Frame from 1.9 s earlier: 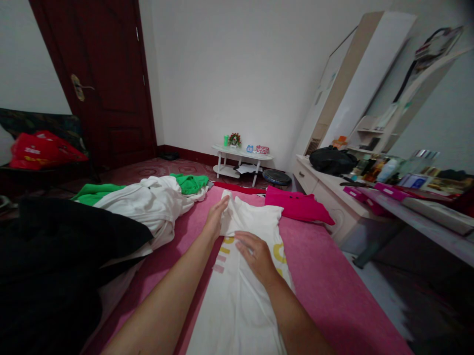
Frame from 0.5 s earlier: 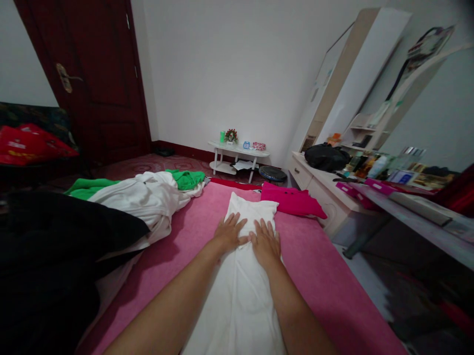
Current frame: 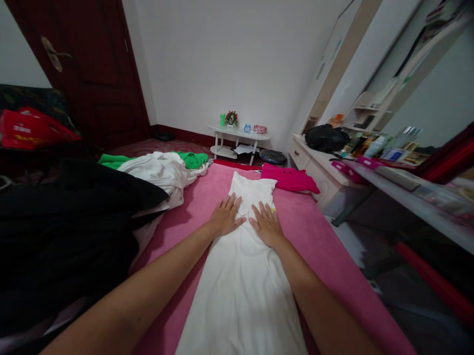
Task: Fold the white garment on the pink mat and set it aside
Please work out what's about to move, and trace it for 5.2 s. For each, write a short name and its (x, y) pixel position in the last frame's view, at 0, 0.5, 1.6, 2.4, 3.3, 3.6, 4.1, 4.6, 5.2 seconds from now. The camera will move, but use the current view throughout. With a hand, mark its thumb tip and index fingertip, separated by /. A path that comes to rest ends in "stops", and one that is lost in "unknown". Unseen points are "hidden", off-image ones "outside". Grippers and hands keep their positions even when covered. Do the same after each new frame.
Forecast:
white T-shirt with yellow and pink print: (245, 256) (246, 269) (254, 236) (250, 231) stops
left hand: (245, 218)/(241, 198) (219, 252)/(230, 237) (232, 205)/(234, 200) (256, 226)/(257, 208) (265, 234)/(261, 216) (241, 212)/(237, 200) (230, 207)/(229, 200) stops
right hand: (251, 219)/(253, 206) (289, 263)/(272, 245) (280, 212)/(276, 210) (258, 210)/(264, 195) (260, 203)/(267, 197) (263, 204)/(269, 197) (267, 206)/(273, 199) stops

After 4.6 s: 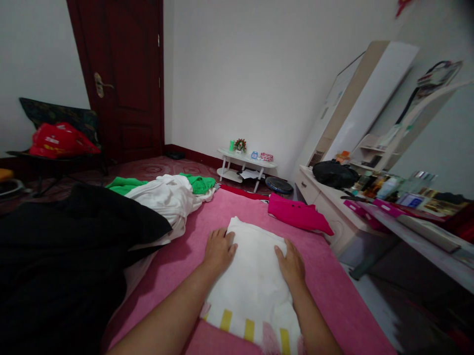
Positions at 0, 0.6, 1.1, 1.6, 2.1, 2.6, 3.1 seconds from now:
white T-shirt with yellow and pink print: (254, 282) (254, 281) (253, 281) (253, 284) (259, 294) (275, 284) (300, 243)
left hand: (235, 245)/(235, 235) (235, 245)/(235, 235) (235, 245)/(235, 235) (234, 244)/(238, 227) (253, 263)/(270, 244) (254, 267)/(267, 247) (245, 245)/(248, 242)
right hand: (279, 247)/(286, 240) (279, 247)/(285, 239) (278, 247)/(287, 240) (278, 246)/(283, 233) (268, 240)/(269, 239) (296, 236)/(296, 232) (335, 212)/(339, 207)

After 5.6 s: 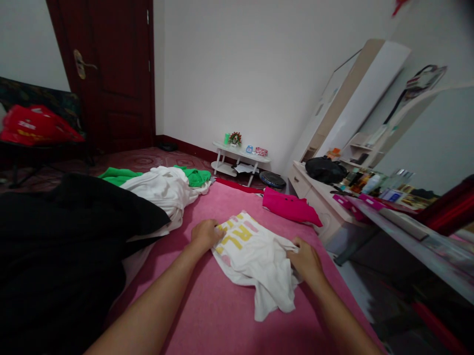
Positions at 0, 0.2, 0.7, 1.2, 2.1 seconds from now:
white T-shirt with yellow and pink print: (257, 259) (252, 259) (254, 246) (260, 230) (287, 202)
left hand: (223, 232)/(217, 231) (223, 232)/(218, 229) (226, 226)/(223, 226) (221, 218)/(222, 220) (224, 226)/(224, 221)

